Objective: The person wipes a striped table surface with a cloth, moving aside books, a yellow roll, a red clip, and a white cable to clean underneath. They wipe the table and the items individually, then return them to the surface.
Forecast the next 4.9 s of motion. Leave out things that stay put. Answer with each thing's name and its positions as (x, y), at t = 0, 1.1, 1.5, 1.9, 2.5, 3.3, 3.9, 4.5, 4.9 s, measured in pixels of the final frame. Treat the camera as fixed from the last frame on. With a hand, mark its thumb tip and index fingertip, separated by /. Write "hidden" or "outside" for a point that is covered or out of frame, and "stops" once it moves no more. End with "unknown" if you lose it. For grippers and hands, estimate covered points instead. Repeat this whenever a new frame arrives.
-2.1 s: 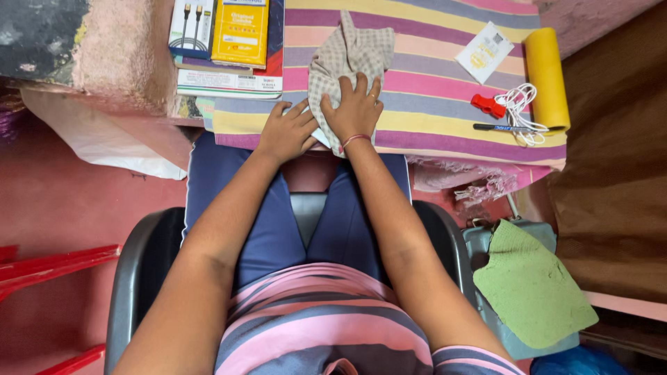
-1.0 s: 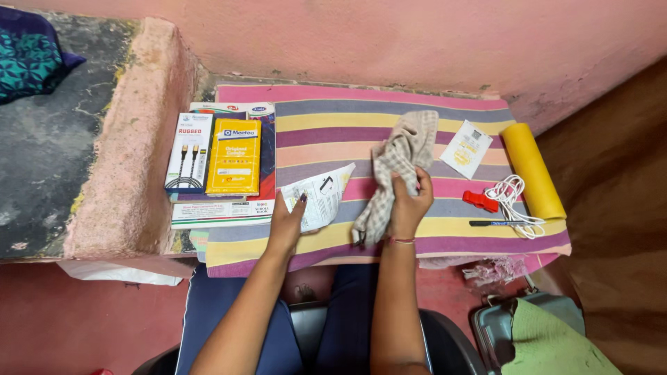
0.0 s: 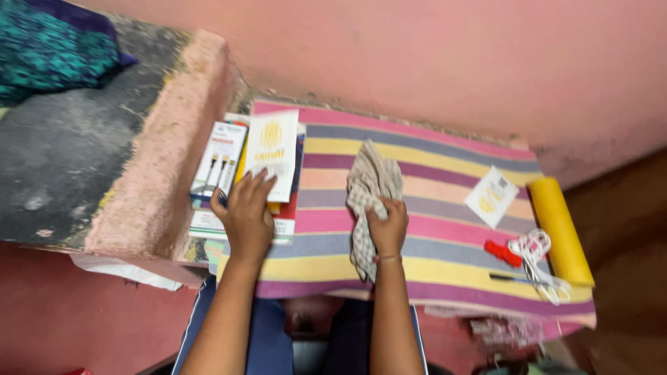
checkered cloth: (371, 193) (347, 204) (321, 238) (321, 238) (321, 238) (321, 238) (321, 238) (326, 229) (424, 212)
white Crown packet: (271, 154) (265, 167) stops
white packet with gold print: (491, 197) (491, 197) (491, 197) (491, 197) (489, 203) (436, 189) (319, 215) (295, 198) (354, 220)
left hand: (260, 205)/(272, 182) (275, 203)/(267, 183) (271, 202)/(264, 184) (274, 206)/(268, 192) (287, 208)/(276, 187) (303, 216)/(297, 195) (298, 215)/(276, 177) (264, 191)/(257, 206) (319, 220)/(314, 207)
right hand: (369, 210)/(380, 201) (334, 224)/(339, 208) (397, 205)/(408, 201) (446, 206)/(466, 203) (443, 212)/(460, 211) (405, 209)/(424, 196) (418, 223)/(367, 225) (295, 256)/(305, 220) (425, 218)/(452, 214)

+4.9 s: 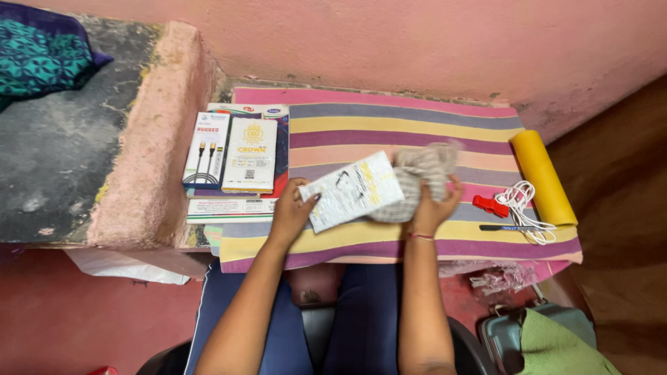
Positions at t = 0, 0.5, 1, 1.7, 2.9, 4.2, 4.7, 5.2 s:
checkered cloth: (419, 179) (487, 191) (361, 183) (417, 184) (408, 153) stops
white packet with gold print: (351, 191) (352, 195) (360, 213) (340, 183) (349, 187) (256, 143) (256, 143) (253, 151)
left hand: (318, 195)/(312, 183) (328, 206)/(315, 189) (326, 210)/(320, 196) (340, 214)/(346, 203) (353, 232)/(351, 208) (271, 177)/(263, 174) (269, 180)/(251, 167) (277, 181)/(248, 161)
right hand: (420, 184)/(446, 177) (460, 204)/(506, 214) (343, 209)/(335, 189) (423, 186)/(435, 178) (408, 173)/(413, 155) stops

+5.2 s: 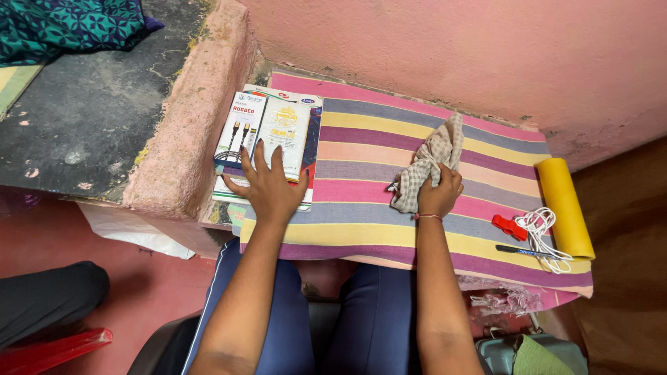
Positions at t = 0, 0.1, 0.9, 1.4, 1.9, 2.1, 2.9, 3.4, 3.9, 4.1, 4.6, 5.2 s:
checkered cloth: (429, 162) (429, 163) (424, 195) (424, 195) (428, 184) (425, 190) (406, 194) (408, 196) (408, 196) (408, 196) (413, 197) (405, 201)
red clip: (510, 227) (510, 227) hidden hidden (350, 238) (349, 240) (337, 241) (255, 212) (250, 198) (247, 192) (239, 189) (237, 184)
marker pen: (521, 251) (521, 251) (521, 251) (521, 251) (521, 251) (521, 251) (521, 251) (521, 251) (521, 251) (521, 251) (521, 251) (500, 223)
left hand: (304, 173)/(278, 149) (308, 175)/(287, 151) (344, 218)/(341, 205) (340, 252)/(349, 225) (342, 249)/(337, 239) (342, 250)/(336, 240) (323, 235)/(331, 228) (236, 211)/(243, 189) (249, 208)/(237, 192) (260, 206)/(248, 189) (259, 207)/(239, 189) (247, 210)/(243, 201)
right hand: (428, 180)/(438, 166) (427, 179)/(436, 166) (485, 229)/(486, 225) (339, 238)/(341, 235) (389, 225)/(394, 219) (384, 219)/(383, 221) (351, 236)/(360, 235) (352, 239)/(361, 237) (351, 238)/(360, 237) (352, 238)/(362, 237) (364, 238)/(373, 227) (486, 262)/(514, 246)

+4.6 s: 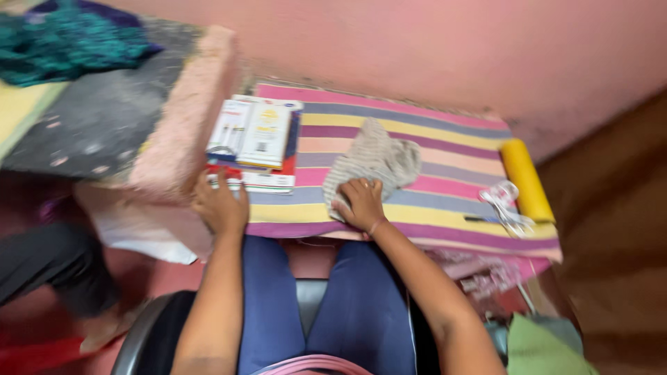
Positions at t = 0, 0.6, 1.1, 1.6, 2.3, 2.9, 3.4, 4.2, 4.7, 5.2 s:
checkered cloth: (372, 164) (368, 170) (368, 170) (368, 170) (380, 164) (369, 173) (380, 168) (380, 174) stops
marker pen: (486, 220) (461, 190) (442, 165) (327, 187) (320, 194) (313, 200) (245, 174) (251, 180) stops
coiled white cable: (507, 205) (507, 205) (507, 205) (507, 205) (507, 205) (507, 205) (507, 205) (507, 205) (507, 205) (451, 166)
left hand: (241, 186)/(221, 170) (230, 189)/(226, 181) (248, 186)/(235, 179) (309, 204)/(304, 199) (312, 207)/(306, 202) (309, 203)/(305, 200) (223, 183)/(221, 170) (229, 183)/(224, 177) (231, 188)/(229, 183) (237, 188)/(236, 182)
right hand: (334, 204)/(341, 194) (455, 226)/(478, 210) (441, 176)/(444, 168) (329, 182)/(332, 178) (405, 161)/(402, 157) (350, 195)/(349, 184) (370, 188)/(369, 175) (366, 189)/(366, 176) (470, 199)/(495, 188) (456, 185)/(462, 168)

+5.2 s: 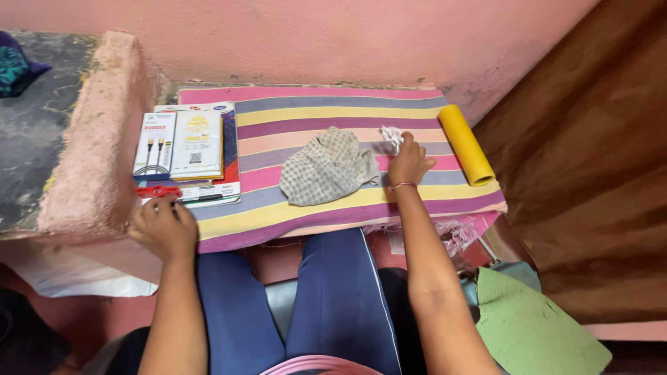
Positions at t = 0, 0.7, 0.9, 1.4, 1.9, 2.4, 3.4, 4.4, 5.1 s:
checkered cloth: (327, 169) (327, 169) (317, 156) (346, 156) (339, 149) (277, 183) (282, 187) (316, 170) (312, 185)
coiled white cable: (392, 138) (263, 210) (272, 202) (275, 202) (282, 186) (249, 184) (252, 174) (179, 176) (194, 177)
left hand: (177, 208)/(174, 202) (272, 226)/(257, 195) (274, 225)/(259, 199) (275, 215)/(261, 198) (285, 200)/(269, 177) (279, 208)/(278, 190) (250, 192)/(259, 183) (189, 198)/(186, 185) (193, 195)/(192, 191)
right hand: (401, 155)/(404, 137) (282, 208)/(266, 187) (310, 178)/(314, 157) (351, 163)/(361, 153) (351, 151)/(352, 121) (298, 189)/(277, 173) (297, 189)/(283, 171) (324, 172)/(315, 158) (460, 160)/(489, 149)

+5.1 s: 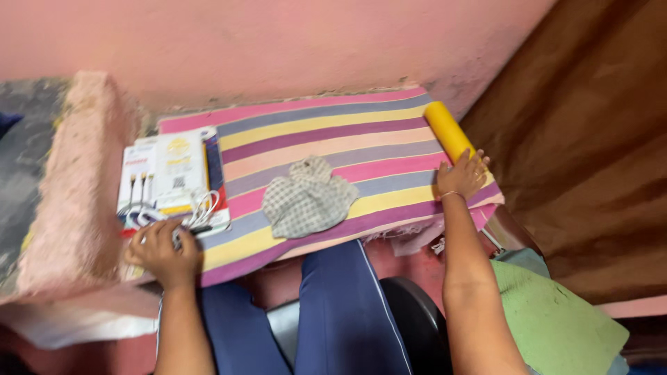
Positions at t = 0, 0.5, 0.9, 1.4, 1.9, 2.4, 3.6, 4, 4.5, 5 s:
checkered cloth: (307, 199) (307, 199) (307, 199) (307, 199) (364, 147) (272, 189) (325, 155) (334, 155) (361, 148) (356, 147)
coiled white cable: (179, 213) (151, 227) stops
yellow roll: (454, 140) (396, 144) (250, 217) (216, 194) (250, 209) (270, 207) (292, 212) (297, 215) (287, 197) (98, 170)
left hand: (180, 230)/(179, 226) (222, 235)/(220, 227) (221, 239)/(206, 208) (180, 223)/(169, 213) (252, 223)/(224, 215) (279, 240)/(255, 219) (271, 245)/(270, 218) (271, 246)/(271, 219) (259, 234)/(265, 219) (145, 208)/(124, 185)
right hand: (444, 160)/(470, 147) (395, 176)/(411, 162) (323, 210)/(305, 182) (298, 187)/(316, 139) (360, 158)/(378, 146) (286, 210)/(263, 197) (334, 173)/(313, 160) (338, 164)/(331, 149) (361, 150)/(359, 139) (359, 152)/(358, 144)

